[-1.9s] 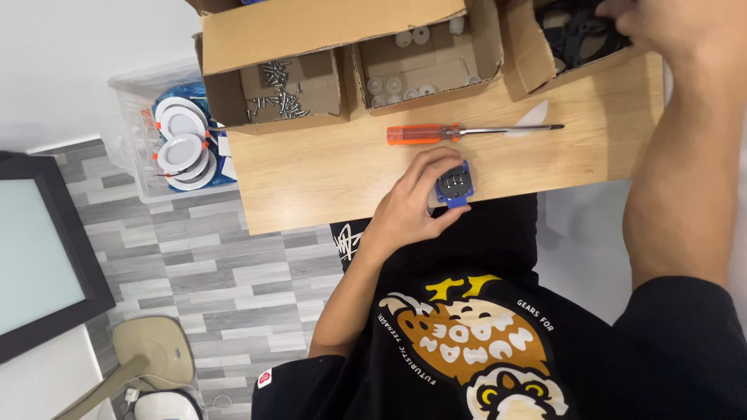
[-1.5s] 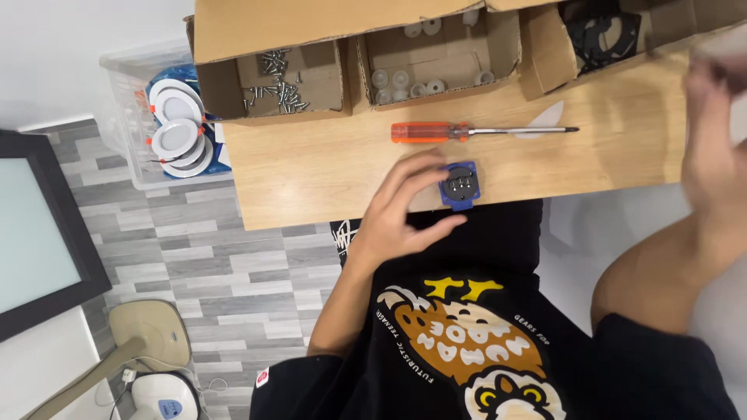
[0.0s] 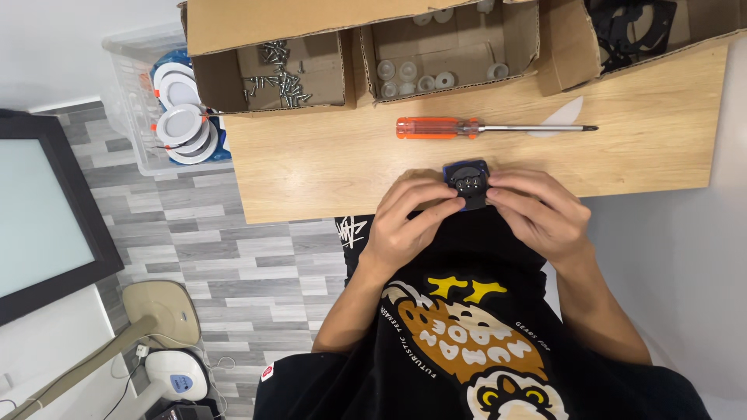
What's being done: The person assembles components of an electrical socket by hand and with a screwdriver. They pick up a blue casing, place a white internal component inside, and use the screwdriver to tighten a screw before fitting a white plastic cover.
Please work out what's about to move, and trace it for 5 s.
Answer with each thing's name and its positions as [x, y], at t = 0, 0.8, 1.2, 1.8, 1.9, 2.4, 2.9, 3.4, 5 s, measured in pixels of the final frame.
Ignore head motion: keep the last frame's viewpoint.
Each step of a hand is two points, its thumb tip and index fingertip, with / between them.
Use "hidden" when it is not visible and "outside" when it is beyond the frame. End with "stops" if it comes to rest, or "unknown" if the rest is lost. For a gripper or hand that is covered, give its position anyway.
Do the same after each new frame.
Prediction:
blue socket with flip lid: [467, 182] [467, 185] [468, 184] [468, 187] [467, 188] [467, 193] [470, 193] [466, 190] [433, 196]
black rubber gasket: [469, 191] [468, 189] [469, 188] [469, 191] [469, 191] [469, 195] [471, 198] [469, 194] [440, 196]
left hand: [458, 194]/[468, 200] [455, 195]/[465, 195] [455, 196]/[459, 196] [461, 213]/[458, 206] [464, 215]/[457, 206] [469, 217]/[459, 169] [474, 217]/[461, 166] [471, 207]/[459, 158] [451, 218]/[429, 165]
right hand: [491, 189]/[488, 192] [478, 184]/[477, 184] [483, 188]/[480, 191] [486, 194]/[480, 198] [487, 195]/[482, 200] [502, 190]/[499, 185] [499, 172]/[491, 169] [482, 168]/[481, 167] unknown

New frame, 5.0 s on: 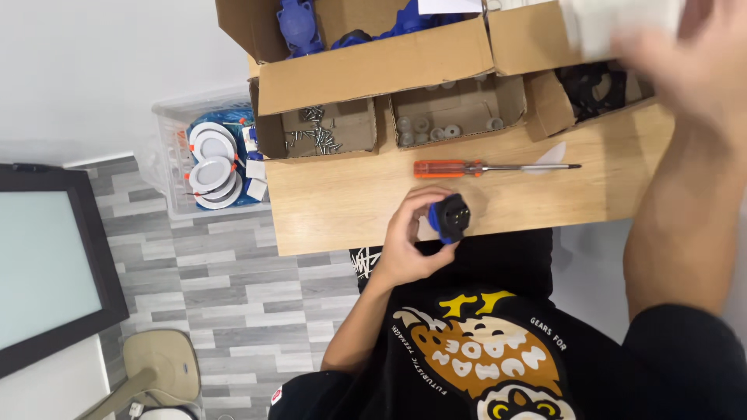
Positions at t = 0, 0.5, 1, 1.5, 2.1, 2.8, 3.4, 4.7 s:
blue socket with flip lid: [447, 218] [399, 216] [431, 210] [469, 212] [472, 211] [467, 211] stops
black rubber gasket: [453, 218] [404, 215] [437, 210] hidden hidden hidden hidden hidden
white plastic socket housing: hidden [485, 211] [467, 212] [481, 215] [480, 214] [469, 207] stops
left hand: [463, 237]/[443, 192] [412, 243]/[386, 192] [441, 237]/[430, 204] [475, 232]/[476, 198] [481, 237]/[482, 200] [480, 230]/[482, 206] [470, 229]/[480, 205] [464, 231]/[471, 217]

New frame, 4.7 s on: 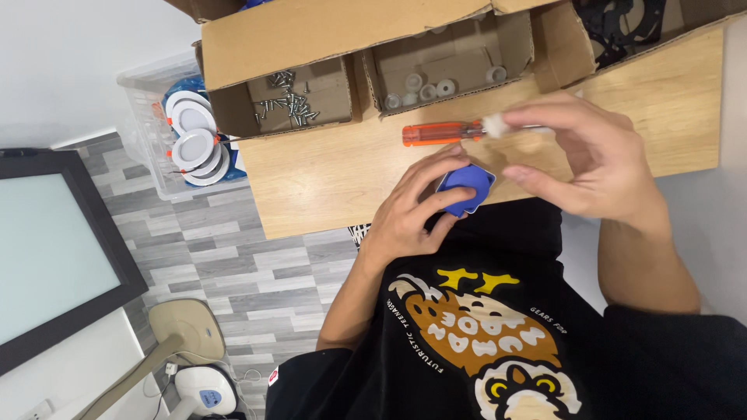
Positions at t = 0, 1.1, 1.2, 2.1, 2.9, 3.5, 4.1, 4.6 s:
blue socket with flip lid: [466, 190] [467, 201] [466, 201] [472, 228] [466, 235] [453, 218] [450, 208] [448, 197]
white plastic socket housing: [467, 187] [470, 188] [470, 187] [477, 201] [472, 207] [456, 196] [443, 220] [442, 201]
small white cable grommet: [495, 125] [508, 206] [502, 205] [503, 210] [498, 215] hidden hidden hidden
orange-handled screwdriver: [479, 129] [479, 129] [479, 129] [479, 129] [479, 129] [479, 129] [479, 127] [610, 110]
left hand: [464, 206]/[470, 193] [480, 216]/[473, 183] [482, 216]/[468, 182] [485, 231]/[471, 217] [482, 243]/[460, 225] [472, 230]/[444, 214] [470, 225]/[433, 199] [467, 215]/[428, 186]
right hand: [505, 175]/[508, 119] [508, 215]/[514, 197] [502, 214]/[508, 197] [500, 217]/[502, 202] [494, 228]/[497, 208] [489, 186]/[492, 182] [458, 143]/[458, 118] [657, 120]/[649, 76]

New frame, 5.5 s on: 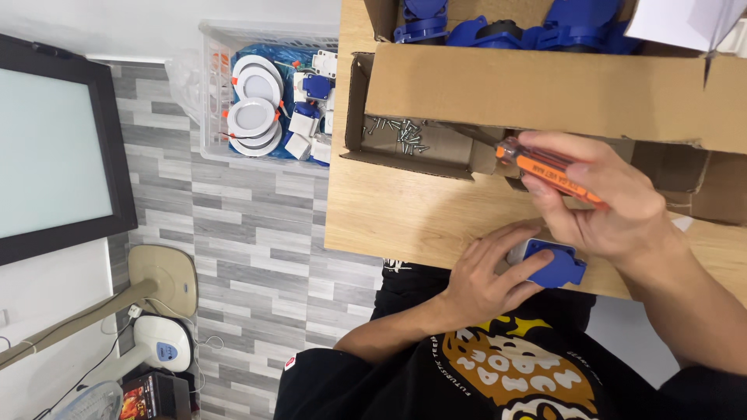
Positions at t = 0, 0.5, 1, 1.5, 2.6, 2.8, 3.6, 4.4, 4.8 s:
blue socket with flip lid: [553, 265] [552, 273] [552, 273] [552, 273] [552, 273] [552, 273] [550, 288] stops
white plastic socket housing: [525, 253] [541, 265] [541, 265] [541, 265] [541, 265] [541, 265] [522, 285] stops
orange-handled screwdriver: [514, 153] [638, 218] [653, 326] [655, 344] [665, 330] [676, 343] [701, 355] [647, 320] [673, 360]
small metal screw: hidden [477, 161] [492, 264] [512, 299] [515, 303] [504, 322] [595, 328] [579, 306] [620, 350]
left hand: [544, 287]/[549, 252] [555, 321]/[538, 262] [507, 293]/[498, 261] [512, 301]/[516, 289] [519, 317]/[519, 317] [529, 355]/[530, 343] [543, 309]/[578, 288] [552, 315]/[576, 285] [556, 316]/[581, 286]
right hand: [536, 186]/[564, 169] [698, 261]/outside [724, 370]/outside [737, 395]/outside [740, 368]/outside outside outside [694, 380]/[675, 302] [665, 396]/[724, 382]

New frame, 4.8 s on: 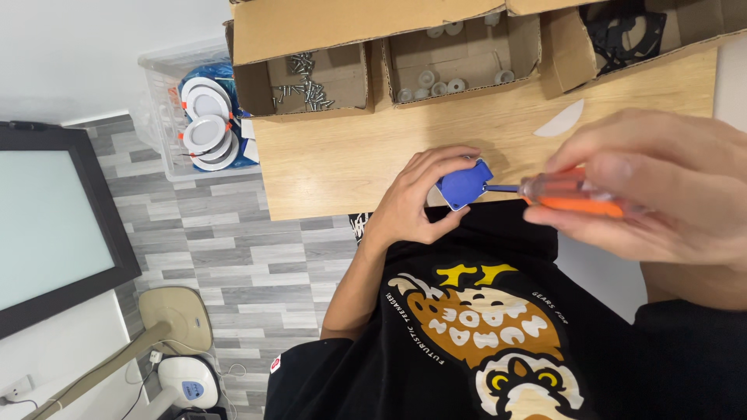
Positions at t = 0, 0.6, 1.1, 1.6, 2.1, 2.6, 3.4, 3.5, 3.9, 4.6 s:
orange-handled screwdriver: [543, 190] [541, 195] [543, 200] [548, 192] [548, 198] [558, 213] [547, 196] [550, 201] [538, 204] [552, 222]
right hand: [532, 218]/[565, 180] [586, 209]/[567, 189] [511, 212]/[557, 187] [599, 207]/[573, 180] [512, 196]/[575, 182] [586, 228]/[558, 208] [597, 217]/[557, 200] [610, 209]/[568, 193] [533, 220]/[545, 198] [580, 239]/[568, 233]

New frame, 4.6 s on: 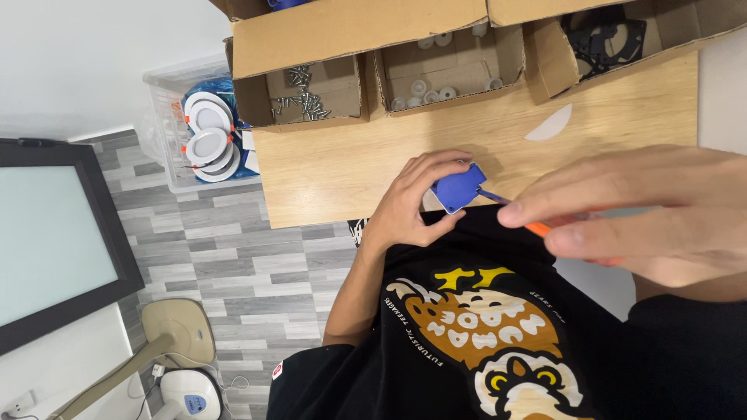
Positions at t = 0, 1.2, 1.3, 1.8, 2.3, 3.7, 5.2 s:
blue socket with flip lid: [459, 188] [459, 189] [459, 189] [459, 189] [458, 187] [452, 156] [452, 156]
white plastic socket housing: [437, 198] [436, 200] [436, 200] [436, 199] [436, 199] [447, 160] [447, 160]
orange-handled screwdriver: [533, 223] [539, 222] [538, 218] [520, 208] [520, 207] [362, 84] [560, 243]
left hand: [467, 210]/[468, 168] [467, 209]/[468, 169] [467, 209]/[468, 169] [466, 209]/[468, 169] [469, 217]/[461, 169] [505, 295]/[523, 299] [395, 248]/[397, 213]
right hand: [563, 238]/[546, 231] [556, 244]/[534, 236] [550, 251]/[520, 226] [483, 245]/[528, 207] [563, 222]/[522, 204] [394, 95]/[403, 88] [617, 261]/[647, 247]

